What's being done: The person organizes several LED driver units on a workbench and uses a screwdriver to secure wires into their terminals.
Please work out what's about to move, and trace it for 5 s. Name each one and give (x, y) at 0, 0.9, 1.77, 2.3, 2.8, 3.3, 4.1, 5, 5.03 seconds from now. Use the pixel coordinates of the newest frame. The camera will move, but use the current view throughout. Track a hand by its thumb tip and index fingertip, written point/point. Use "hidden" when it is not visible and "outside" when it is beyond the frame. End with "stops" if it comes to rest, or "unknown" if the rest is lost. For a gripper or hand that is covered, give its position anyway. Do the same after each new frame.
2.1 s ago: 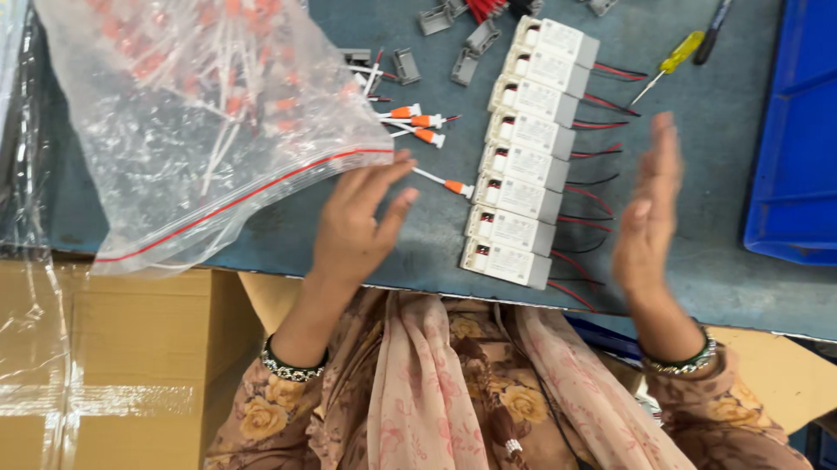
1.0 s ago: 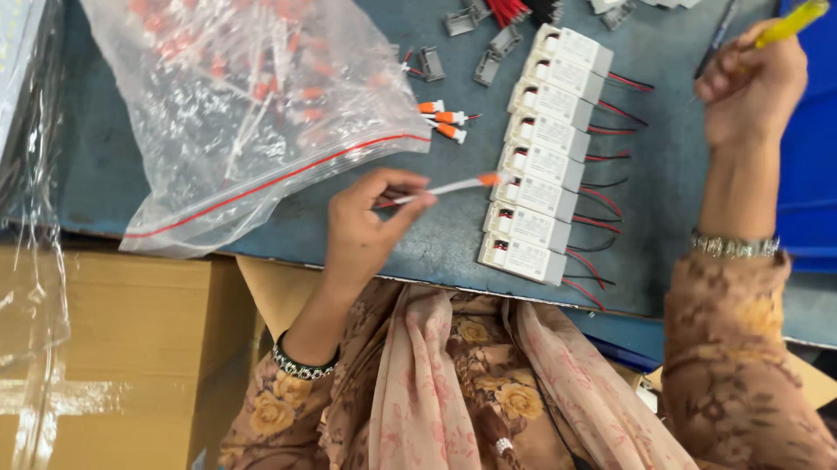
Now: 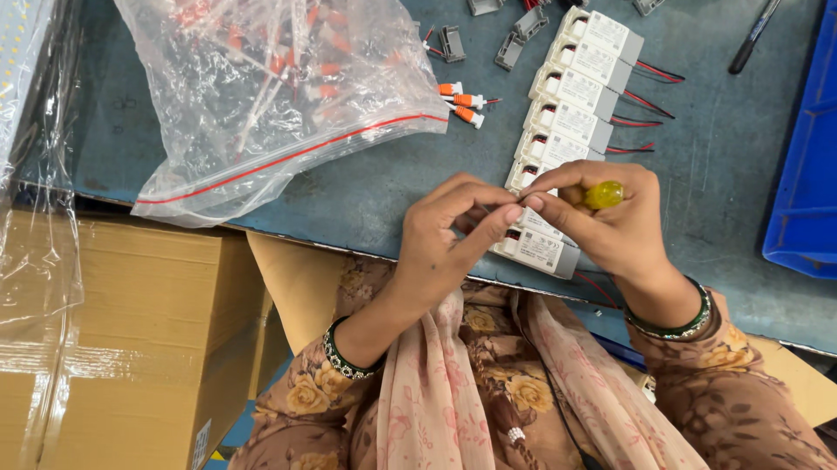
yellow screwdriver: (599, 197) (613, 233) (589, 267) (601, 254) (608, 259) (590, 258) (593, 264) (603, 270) (604, 271)
white cable with orange connector: (504, 209) (428, 248) (429, 248) (428, 244) (429, 249) (428, 258) hidden (436, 248) (436, 246)
left hand: (511, 213)/(513, 204) (493, 236)/(485, 237) (495, 250)/(492, 246) (497, 249)/(492, 243) (498, 247)/(496, 238) (500, 244)/(494, 242) (503, 253)/(500, 248) (488, 267)/(499, 253) (489, 267)/(500, 253)
right hand: (535, 202)/(536, 194) (719, 233)/(619, 263) (683, 289)/(597, 296) (714, 270)/(613, 284) (740, 273)/(623, 288) (702, 280)/(601, 288) (703, 296)/(602, 293) (710, 290)/(609, 300) (707, 292)/(608, 301)

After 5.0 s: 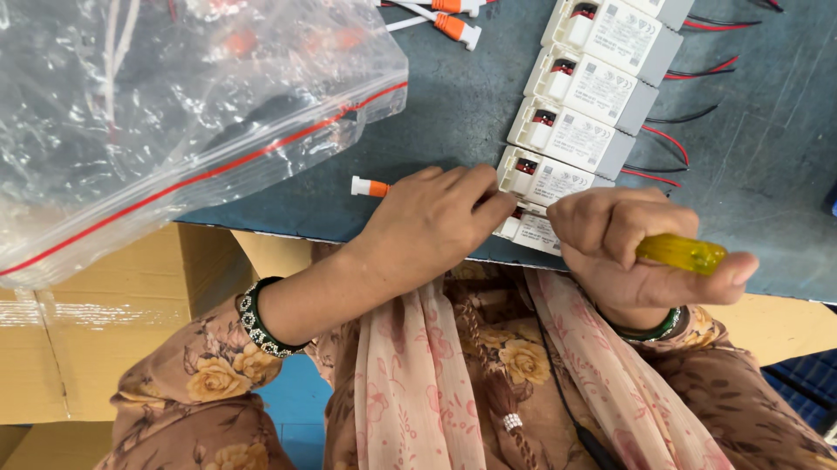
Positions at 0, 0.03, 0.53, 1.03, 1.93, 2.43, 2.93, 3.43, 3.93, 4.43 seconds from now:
yellow screwdriver: (643, 245) (644, 248) (711, 192) (730, 148) (705, 101) (716, 95) (729, 89) (702, 111) (685, 132) (696, 174)
white cable with orange connector: (418, 197) (418, 194) (414, 184) (384, 192) stops
white cable with orange connector: hidden hidden hidden hidden hidden hidden hidden (561, 102) (570, 103) (477, 165)
clear zip bag of cables: (163, 104) (163, 104) (163, 104) (163, 104) (163, 104) (112, 5) (148, 91) stops
bunch of white cables with orange connectors: (438, 18) (438, 18) (438, 18) (438, 18) outside (406, 103) stops
left hand: (487, 216)/(502, 199) (487, 217)/(502, 200) (490, 197)/(495, 163) (367, 61)/(363, 21) outside outside outside (649, 90)/(639, 75) (629, 95)/(618, 92) (525, 161)/(507, 155)
right hand: (779, 269)/(633, 261) (775, 272)/(632, 262) outside/(693, 222) outside/(712, 189) (833, 53)/(710, 140) unknown

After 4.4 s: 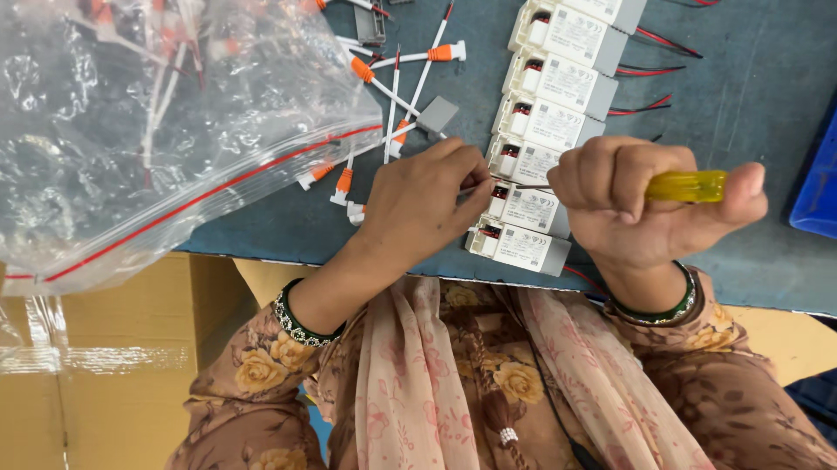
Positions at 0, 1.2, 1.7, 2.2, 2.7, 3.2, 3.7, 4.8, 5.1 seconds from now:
yellow screwdriver: (647, 187) (606, 214) (604, 224) (615, 205) (604, 215) (604, 217) (606, 227) stops
white cable with orange connector: (451, 189) (402, 191) (403, 179) (400, 175) (399, 179) (428, 186) (456, 192) (470, 188) (471, 189)
left hand: (494, 184)/(478, 180) (488, 198)/(490, 187) (491, 201)/(498, 189) (494, 196)/(495, 186) (494, 195)/(487, 189) (502, 199)/(487, 199) (490, 214)/(485, 199) (495, 205)/(480, 196) (491, 204)/(478, 195)
right hand: (777, 178)/(636, 220) (711, 208)/(601, 235) (709, 225)/(602, 242) (729, 200)/(607, 232) (709, 212)/(599, 238) (711, 210)/(602, 237) (708, 219)/(603, 248) stops

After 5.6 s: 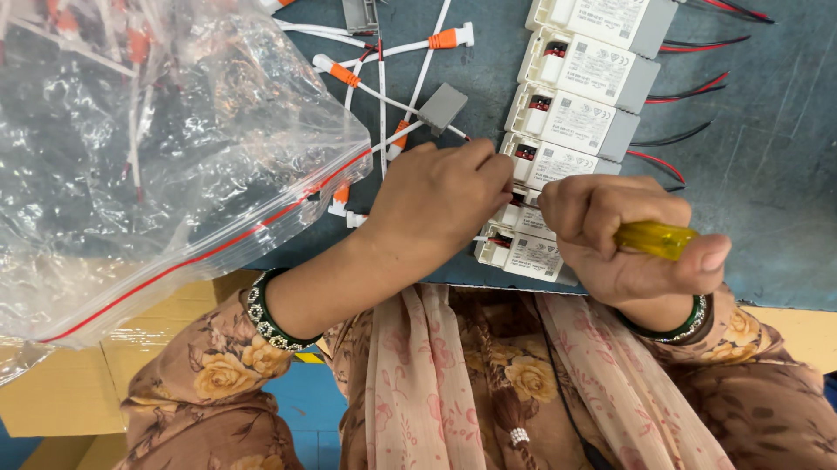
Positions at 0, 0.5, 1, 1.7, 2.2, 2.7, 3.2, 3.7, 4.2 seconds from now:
yellow screwdriver: (620, 232) (669, 158) (741, 123) (703, 110) (704, 97) (707, 91) (668, 95) (692, 85) (667, 135)
white cable with orange connector: (466, 219) (447, 244) (427, 270) stops
white cable with orange connector: hidden hidden hidden hidden outside outside outside (562, 39) (562, 71)
clear zip bag of cables: (144, 150) (144, 150) (144, 150) (53, 41) outside outside outside stops
white LED driver: (531, 215) (543, 216) (553, 244) stops
left hand: (503, 192)/(491, 185) (497, 193)/(496, 185) (429, 91)/(436, 62) (425, 33)/(422, 29) outside unknown
right hand: (745, 245)/(613, 252) (815, 131)/(661, 194) outside/(725, 166) outside/(705, 160) outside/(706, 151) outside/(707, 146) (795, 37)/(648, 68) (704, 43)/(657, 84) (622, 122)/(609, 95)

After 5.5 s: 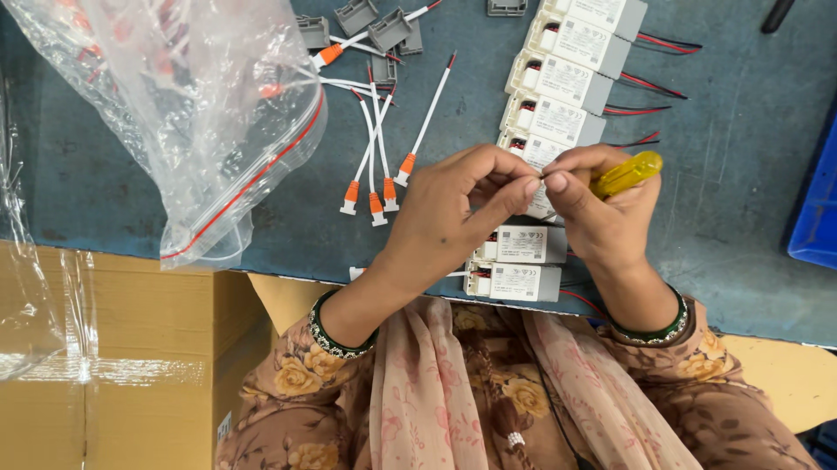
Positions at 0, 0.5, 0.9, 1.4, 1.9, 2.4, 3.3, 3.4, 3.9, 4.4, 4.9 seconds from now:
yellow screwdriver: (602, 187) (600, 192) (612, 200) (642, 186) (606, 197) (695, 190) (624, 180) (622, 181) (627, 181) (640, 166) (608, 185)
white cable with orange connector: (504, 183) (506, 180) (500, 178) (499, 183) (500, 195) (427, 178) (483, 178) (491, 178) (464, 143) (434, 178) (436, 180)
left hand: (532, 188)/(528, 179) (529, 183)/(529, 180) (522, 180)/(524, 176) (524, 186)/(518, 183) (530, 197)/(519, 191) (504, 171)/(490, 169) (529, 173)/(516, 161) (532, 174)/(521, 160) (508, 151)/(508, 143) (507, 174)/(494, 171) (508, 180)/(495, 175)
right hand: (558, 180)/(560, 174) (556, 181)/(564, 183) (551, 177)/(568, 166) (589, 159)/(598, 156) (547, 188)/(553, 183) (822, 203)/(679, 214) (561, 170)/(566, 159) (562, 166)/(571, 159) (616, 179)/(605, 174) (742, 150)/(629, 196) (693, 178)/(596, 207)

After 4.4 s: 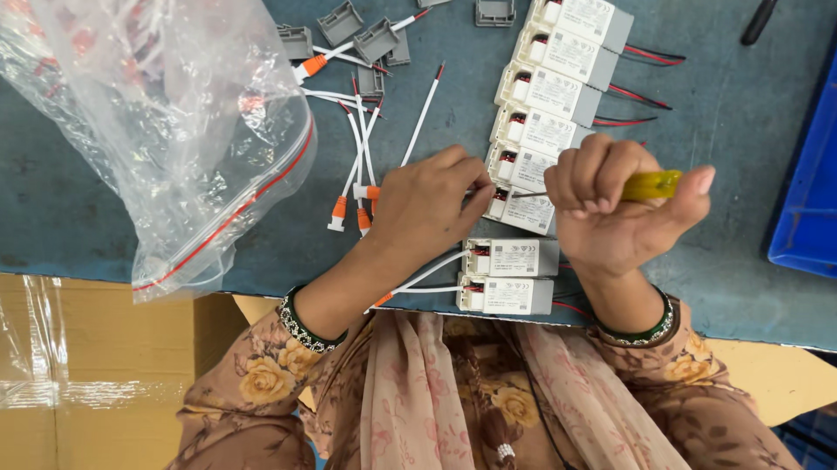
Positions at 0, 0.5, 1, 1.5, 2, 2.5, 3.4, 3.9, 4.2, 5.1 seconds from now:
yellow screwdriver: (624, 188) (594, 208) (596, 220) (600, 223) (600, 233) (622, 210) (603, 207) (605, 207) (609, 209) (613, 211)
white cable with orange connector: (418, 193) (421, 194) (417, 195) (420, 195) (424, 202) (424, 199) (422, 218) (430, 222) (435, 224) (463, 216)
left hand: (493, 190)/(479, 187) (493, 196)/(480, 191) (491, 198)/(479, 196) (478, 201)/(478, 197) (495, 206)/(486, 193) (501, 203)/(493, 195) (508, 195)/(503, 191) (502, 206)/(494, 203) (506, 206)/(496, 200) (499, 217)/(504, 199)
right hand: (722, 179)/(612, 216) (676, 207)/(580, 228) (669, 217)/(583, 239) (681, 221)/(588, 245) (682, 243)/(587, 251) (718, 202)/(610, 236) (683, 197)/(596, 226) (681, 195)/(596, 228) (689, 196)/(600, 234) (693, 200)/(603, 233)

